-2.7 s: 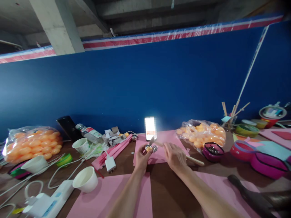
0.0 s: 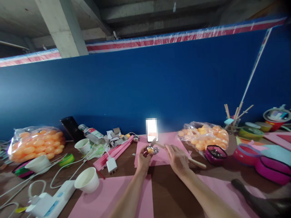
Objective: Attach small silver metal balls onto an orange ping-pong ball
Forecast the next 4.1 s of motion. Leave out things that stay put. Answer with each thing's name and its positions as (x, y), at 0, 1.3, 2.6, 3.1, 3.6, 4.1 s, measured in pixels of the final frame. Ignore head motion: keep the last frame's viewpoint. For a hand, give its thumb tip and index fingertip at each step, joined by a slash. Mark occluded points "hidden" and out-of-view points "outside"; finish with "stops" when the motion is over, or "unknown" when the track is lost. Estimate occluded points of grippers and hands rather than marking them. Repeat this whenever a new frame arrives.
small wooden-handled hammer: (178, 154) (178, 154) (193, 156) stops
orange ping-pong ball with silver studs: (150, 151) (150, 151) (143, 148) (145, 148) (145, 148) (146, 150)
left hand: (154, 152)/(149, 145) (155, 153)/(150, 146) (145, 147)/(145, 147) (148, 147)/(147, 147) (148, 148)/(147, 146) (151, 150)/(147, 145)
right hand: (167, 149)/(166, 146) (167, 149)/(166, 147) (174, 148)/(171, 146) (162, 156)/(157, 153) stops

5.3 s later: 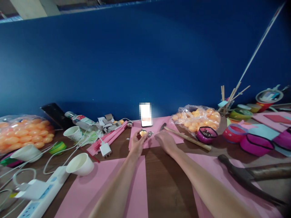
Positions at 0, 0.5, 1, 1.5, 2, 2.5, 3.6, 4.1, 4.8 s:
orange ping-pong ball with silver studs: (143, 133) (144, 134) (146, 135) (146, 135) (146, 135) (147, 135) (149, 136) stops
left hand: (146, 134)/(143, 130) (147, 135)/(144, 130) (149, 136)/(146, 130) (149, 136)/(147, 131) (149, 136)/(147, 131) (151, 136)/(147, 131) (154, 138)/(151, 132) stops

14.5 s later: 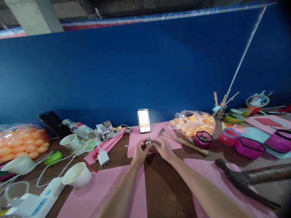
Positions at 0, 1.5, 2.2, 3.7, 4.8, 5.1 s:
small wooden-handled hammer: (183, 142) (176, 145) (168, 143) (169, 142) (167, 143) (166, 143)
orange ping-pong ball with silver studs: (148, 142) (139, 139) stops
left hand: (151, 144)/(150, 139) (142, 140)/(139, 135) (145, 141)/(141, 135) (143, 139)/(142, 135) (146, 142)/(141, 135) (145, 142)/(141, 135)
right hand: (153, 143)/(151, 142) (163, 139)/(161, 139) (157, 141)/(152, 134) (158, 139)/(155, 133) (157, 140)/(152, 134) (156, 141)/(152, 134)

